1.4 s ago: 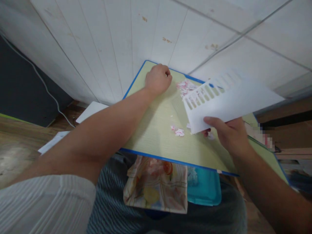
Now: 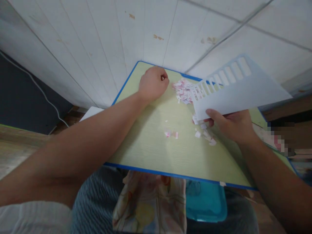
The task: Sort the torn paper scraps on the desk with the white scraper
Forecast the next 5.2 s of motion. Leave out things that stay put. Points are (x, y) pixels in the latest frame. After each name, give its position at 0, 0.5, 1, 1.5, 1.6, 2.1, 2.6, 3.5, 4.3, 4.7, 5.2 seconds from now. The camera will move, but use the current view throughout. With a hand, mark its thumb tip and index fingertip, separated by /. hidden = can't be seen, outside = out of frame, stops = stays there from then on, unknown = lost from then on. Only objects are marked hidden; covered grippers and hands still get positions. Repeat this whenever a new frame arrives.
white slotted plastic scraper: (236, 91) (240, 89) (234, 90) (227, 91) (225, 92) (225, 92) (213, 110) (215, 96) (214, 100) (215, 100) (223, 99)

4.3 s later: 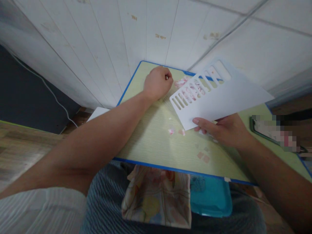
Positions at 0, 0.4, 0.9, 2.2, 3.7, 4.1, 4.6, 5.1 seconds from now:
white slotted plastic scraper: (218, 97) (218, 97) (227, 95) (236, 89) (234, 146) (228, 132) (234, 135) (226, 95)
small tan paper scrap: (182, 132) (182, 133) (183, 132) (191, 156) stops
right hand: (189, 120)/(199, 130) (190, 120)/(203, 133) (193, 120)/(203, 132) (202, 114)/(212, 124) (230, 145)/(207, 139) (219, 137)/(205, 129) (218, 133)/(207, 127) (193, 124)/(205, 136)

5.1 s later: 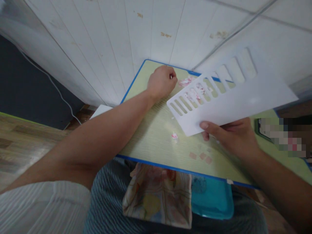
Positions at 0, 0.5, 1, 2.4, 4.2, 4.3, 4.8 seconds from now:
white slotted plastic scraper: (232, 96) (219, 105) (223, 101) (226, 99) (211, 99) (206, 102) (214, 101)
right hand: (197, 124)/(208, 137) (188, 129)/(198, 140) (195, 125)/(203, 140) (213, 120)/(222, 124) (203, 121)/(203, 120) (202, 122)/(202, 123) (203, 124)/(201, 124)

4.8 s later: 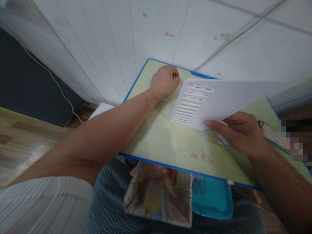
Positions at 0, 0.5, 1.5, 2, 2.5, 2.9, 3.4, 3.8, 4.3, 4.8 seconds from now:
white slotted plastic scraper: (217, 101) (213, 134) (234, 168) (254, 163) (268, 159) (230, 147) (221, 154) (224, 152) (218, 142) (211, 140)
right hand: (205, 125)/(202, 124) (206, 140)/(194, 130) (215, 158)/(203, 145) unknown

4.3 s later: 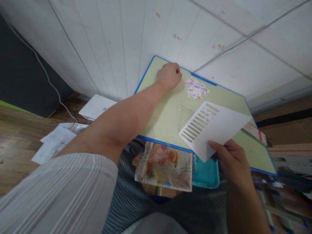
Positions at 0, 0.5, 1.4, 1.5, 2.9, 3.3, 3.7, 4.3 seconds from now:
white slotted plastic scraper: (213, 129) (207, 127) (267, 90) (262, 96) (246, 101) (255, 97) (239, 106) (244, 101)
pink and white paper scrap: hidden hidden (208, 118) (208, 118) (204, 119) (206, 132) (206, 131) (209, 130)
right hand: (207, 141)/(210, 147) (206, 141)/(204, 137) (233, 101)/(232, 110) (231, 103)/(230, 113) (216, 112)/(219, 124) (223, 109)/(227, 122) (215, 118)/(220, 128) (215, 112)/(217, 127)

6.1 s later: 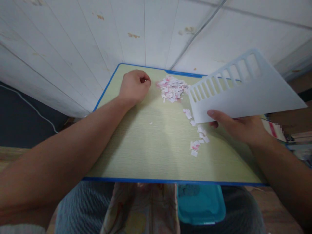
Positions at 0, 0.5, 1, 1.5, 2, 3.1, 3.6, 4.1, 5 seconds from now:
white slotted plastic scraper: (244, 91) (235, 97) (237, 97) (237, 96) (251, 87) (245, 89) (233, 100) (231, 100) (224, 105)
white paper scrap: (193, 123) (188, 129) (185, 132) (185, 132) (185, 132) (187, 133) (190, 136) (189, 136) (195, 143)
left hand: (147, 83)/(151, 84) (148, 83)/(151, 84) (148, 83)/(151, 84) (159, 97)/(162, 97) (182, 132)/(184, 135) (169, 118)/(170, 119) (169, 117)/(170, 119) (176, 132)/(183, 136) (166, 121)/(172, 128)
right hand: (205, 112)/(216, 125) (201, 117)/(212, 130) (201, 119)/(212, 132) (199, 116)/(211, 131) (206, 101)/(215, 116) (201, 110)/(211, 123) (194, 121)/(207, 133) (196, 118)/(208, 131) (198, 127)/(211, 134)

